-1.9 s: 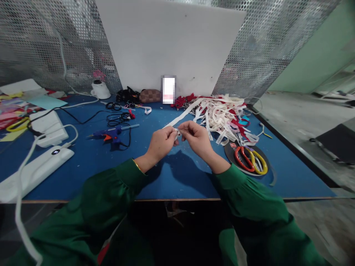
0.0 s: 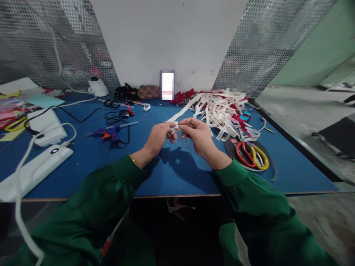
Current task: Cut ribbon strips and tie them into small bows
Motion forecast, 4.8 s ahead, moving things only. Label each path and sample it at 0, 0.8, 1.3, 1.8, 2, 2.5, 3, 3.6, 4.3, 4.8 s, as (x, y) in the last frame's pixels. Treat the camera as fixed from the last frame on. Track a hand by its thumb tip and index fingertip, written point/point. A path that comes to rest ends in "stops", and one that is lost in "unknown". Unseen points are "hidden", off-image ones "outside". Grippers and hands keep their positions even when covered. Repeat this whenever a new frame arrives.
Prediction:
left hand: (174, 128)/(178, 133) (172, 120)/(177, 120) (174, 120)/(179, 122) (178, 120)/(180, 132) (184, 127)/(182, 133) (177, 119)/(178, 136) (169, 113)/(176, 129) (170, 115)/(180, 133) (178, 132)/(182, 124) (174, 137)/(179, 128)
right hand: (178, 126)/(181, 125) (183, 123)/(182, 123) (183, 123)/(178, 122) (179, 126)/(180, 130) (180, 123)/(182, 129) (180, 126)/(179, 123) (181, 127)/(177, 126) (177, 130)/(176, 133) (175, 129)/(174, 128) (178, 128)/(183, 134)

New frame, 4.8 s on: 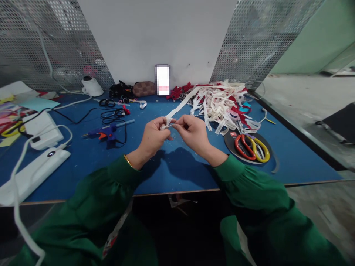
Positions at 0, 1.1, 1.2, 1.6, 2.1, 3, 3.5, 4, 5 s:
white ribbon strip: (167, 126) (169, 124) (170, 124) (174, 125) (174, 126) (173, 124) (174, 126) (172, 123) (172, 128)
left hand: (170, 134)/(175, 124) (171, 116)/(179, 119) (170, 116)/(179, 119) (173, 124)/(178, 118) (173, 120)/(178, 121) (177, 132)/(180, 127) (179, 134)/(180, 130) (172, 119)/(177, 120) (174, 124)/(176, 125)
right hand: (174, 125)/(180, 130) (174, 122)/(177, 128) (171, 125)/(174, 130) (172, 128)/(174, 134) (170, 124)/(178, 132) (176, 123)/(182, 131) (178, 122)/(182, 131) (173, 123)/(177, 129) (170, 124)/(173, 135)

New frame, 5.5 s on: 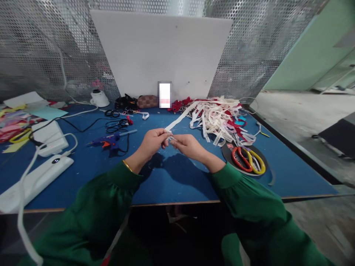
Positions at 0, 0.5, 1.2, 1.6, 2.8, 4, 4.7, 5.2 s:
white ribbon strip: (170, 137) (171, 135) (176, 142) (175, 141) (175, 135) (175, 132) stops
left hand: (172, 134)/(172, 138) (174, 133)/(169, 138) (176, 141)/(175, 146) (176, 140)/(178, 142) (172, 133)/(175, 131) (173, 133)/(170, 135) (174, 132)/(170, 135) (173, 129)/(172, 137)
right hand: (170, 141)/(175, 148) (169, 140)/(177, 148) (174, 134)/(176, 136) (176, 132)/(181, 135) (173, 135)/(174, 138) (172, 134)/(175, 139) (173, 138)/(175, 145) (174, 135)/(176, 143)

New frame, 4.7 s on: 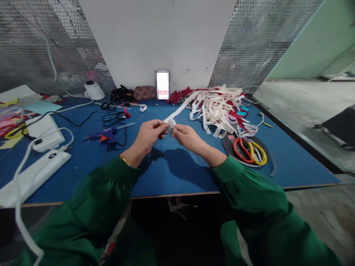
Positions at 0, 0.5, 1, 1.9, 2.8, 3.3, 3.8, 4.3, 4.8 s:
left hand: (172, 124)/(168, 127) (171, 120)/(170, 129) (173, 126)/(169, 131) (171, 123)/(170, 128) (174, 125)/(174, 128) (173, 125)/(171, 129) (172, 126)/(168, 127) (172, 125)/(168, 126) (177, 132)/(174, 134)
right hand: (172, 130)/(174, 138) (173, 127)/(175, 135) (166, 135)/(168, 144) (170, 127)/(174, 136) (175, 128)/(182, 134) (171, 133)/(176, 138) (168, 133)/(173, 143) (172, 128)/(177, 135) (175, 126)/(177, 130)

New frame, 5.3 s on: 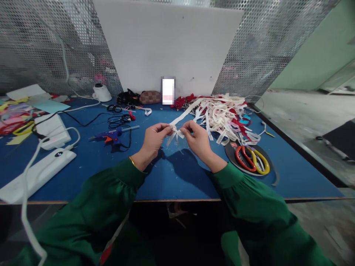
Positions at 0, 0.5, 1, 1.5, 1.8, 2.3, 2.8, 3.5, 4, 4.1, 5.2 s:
white ribbon strip: (176, 132) (179, 134) (178, 134) (179, 135) (179, 137) (180, 136) (180, 137) (182, 138) (178, 132) stops
left hand: (176, 127)/(173, 128) (178, 133)/(178, 133) (175, 133)/(176, 133) (174, 133)/(175, 134) (174, 133)/(175, 134) (175, 131)/(175, 132) (180, 129)/(177, 135) (186, 138)/(180, 141) (179, 131)/(177, 134) (180, 132)/(179, 134) (179, 128)/(177, 132)

